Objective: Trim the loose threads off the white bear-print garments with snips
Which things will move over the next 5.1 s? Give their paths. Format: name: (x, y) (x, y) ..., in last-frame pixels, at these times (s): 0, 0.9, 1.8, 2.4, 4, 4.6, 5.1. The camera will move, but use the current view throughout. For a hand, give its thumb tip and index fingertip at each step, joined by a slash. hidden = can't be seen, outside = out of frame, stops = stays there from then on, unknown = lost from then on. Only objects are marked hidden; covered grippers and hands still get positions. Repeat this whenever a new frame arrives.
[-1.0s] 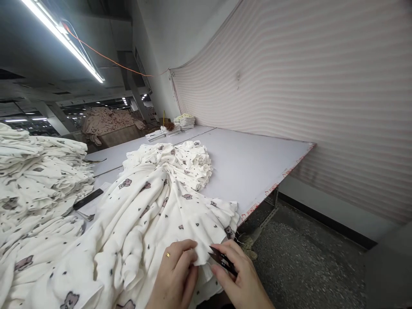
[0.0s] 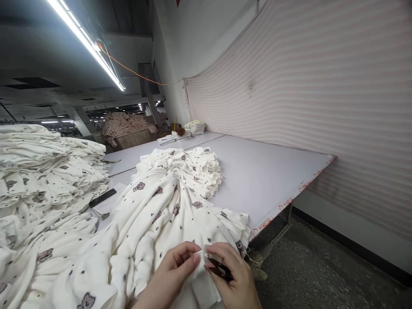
black thread snips: (220, 270) (217, 262) (238, 265) (220, 259) (230, 251) (245, 248) (223, 221)
white bear-print garment bundle: (173, 240) (173, 237) (180, 232) (177, 230) (179, 225) (188, 227) (188, 222)
left hand: (202, 252)/(204, 256) (204, 256)/(202, 259) (197, 233)/(195, 234) (205, 250)/(204, 250) (197, 232)/(195, 234) (205, 218)/(207, 218) (181, 212)/(184, 199)
right hand: (213, 262)/(206, 254) (201, 263)/(198, 254) (227, 260)/(221, 245) (210, 258)/(203, 244) (224, 247)/(220, 243) (235, 241)/(232, 244) (215, 214)/(211, 221)

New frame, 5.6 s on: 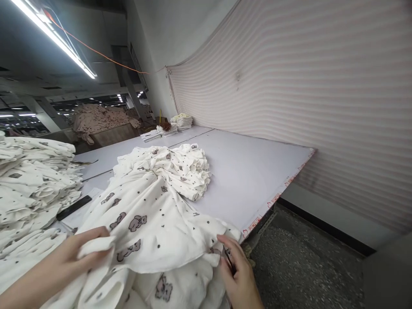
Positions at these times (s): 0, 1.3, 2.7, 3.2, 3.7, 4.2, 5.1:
black thread snips: (229, 258) (202, 230) (226, 246) (230, 257) (197, 241) outside (157, 259)
white bear-print garment bundle: (158, 236) (152, 234) (145, 245) (126, 263) (85, 271) (109, 269) (116, 253)
left hand: (108, 239)/(104, 234) (181, 235)/(183, 242) unknown
right hand: (224, 257)/(217, 239) (200, 232)/(195, 232) (214, 240)/(213, 236) (215, 249)/(214, 242) (183, 239)/(185, 237) outside/(105, 304) (156, 261)/(154, 251)

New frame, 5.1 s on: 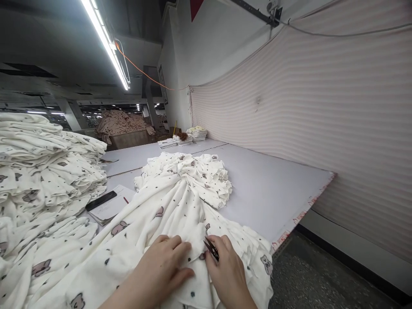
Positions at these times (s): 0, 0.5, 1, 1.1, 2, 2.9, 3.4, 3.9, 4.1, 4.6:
black thread snips: (212, 249) (218, 231) (215, 239) (211, 241) (216, 244) (247, 252) (242, 241) (240, 266) (241, 262) (233, 261)
white bear-print garment bundle: (180, 236) (181, 231) (180, 229) (181, 230) (179, 231) (179, 238) (187, 239) (191, 235) (189, 236) (186, 233)
left hand: (190, 264)/(192, 256) (195, 236)/(197, 238) (197, 238)/(205, 230) (198, 238)/(207, 230) (196, 233)/(197, 238) (156, 205)/(152, 210) (208, 233)/(207, 215) (204, 230)/(199, 236) (205, 257)/(208, 243) (193, 258)/(203, 259)
right hand: (211, 250)/(207, 241) (214, 232)/(214, 232) (209, 237)/(203, 232) (210, 239)/(204, 231) (205, 240)/(204, 236) (235, 247)/(233, 243) (231, 234)/(229, 240) (228, 263)/(229, 257) (230, 254)/(225, 250) (227, 261)/(219, 252)

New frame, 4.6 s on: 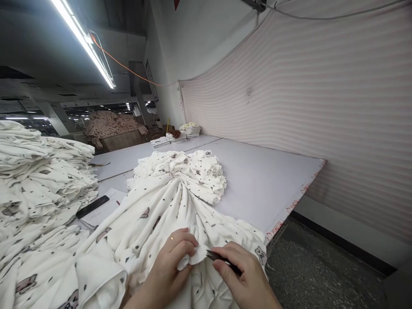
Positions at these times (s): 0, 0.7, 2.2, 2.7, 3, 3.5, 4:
black thread snips: (223, 261) (221, 260) (214, 250) (233, 248) (246, 258) (244, 280) (216, 281)
white bear-print garment bundle: (174, 236) (173, 236) (172, 237) (177, 247) (180, 253) (183, 242) (178, 249)
left hand: (182, 261)/(192, 262) (186, 256)/(193, 258) (198, 236)/(198, 242) (183, 219)/(182, 222) (185, 232)/(186, 227) (205, 253)/(207, 258) (186, 246)/(187, 243)
right hand: (217, 261)/(209, 252) (216, 257)/(207, 249) (205, 247)/(201, 238) (222, 239)/(217, 239) (235, 252)/(233, 258) (231, 277)/(234, 259) (209, 281)/(206, 277)

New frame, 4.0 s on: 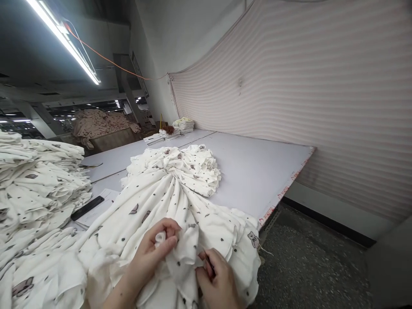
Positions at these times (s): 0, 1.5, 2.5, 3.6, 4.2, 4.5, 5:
black thread snips: (209, 266) (212, 252) (247, 249) (228, 252) (228, 252) (231, 258) (225, 252)
white bear-print garment bundle: (171, 240) (165, 236) (177, 238) (179, 229) stops
left hand: (177, 236)/(178, 233) (189, 239)/(190, 245) (168, 223)/(170, 227) (208, 247)/(210, 251) (202, 250)/(211, 249) (197, 261)/(213, 253) (209, 232)/(211, 241)
right hand: (203, 267)/(200, 263) (200, 249)/(197, 244) (234, 241)/(233, 235) (221, 251)/(219, 248) (219, 248)/(215, 247) (222, 256)/(216, 252) (218, 250)/(213, 243)

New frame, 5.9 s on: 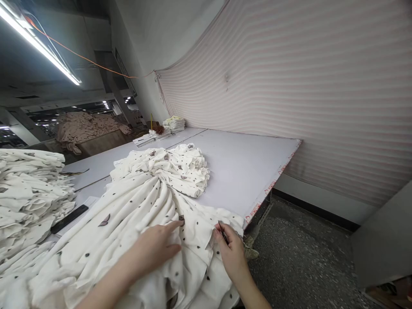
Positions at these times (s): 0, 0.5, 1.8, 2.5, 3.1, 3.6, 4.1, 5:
black thread snips: (224, 234) (223, 226) (193, 244) (202, 242) (200, 238) (196, 240) (195, 242) (212, 254)
white bear-print garment bundle: (158, 240) (149, 253) (155, 235) (152, 235) (152, 234) (153, 234) (153, 234) (153, 239)
left hand: (180, 244)/(185, 223) (117, 215)/(110, 214) (174, 241)/(171, 247) (181, 231)/(184, 235) (186, 233)/(185, 238) (185, 238)/(188, 238) (187, 235)/(190, 238) (181, 248)/(187, 253)
right hand: (215, 230)/(212, 229) (214, 220)/(212, 224) (192, 248)/(187, 230) (194, 239)/(192, 231) (191, 231)/(191, 233) (181, 241)/(178, 237) (188, 239)/(185, 230) (201, 250)/(200, 249)

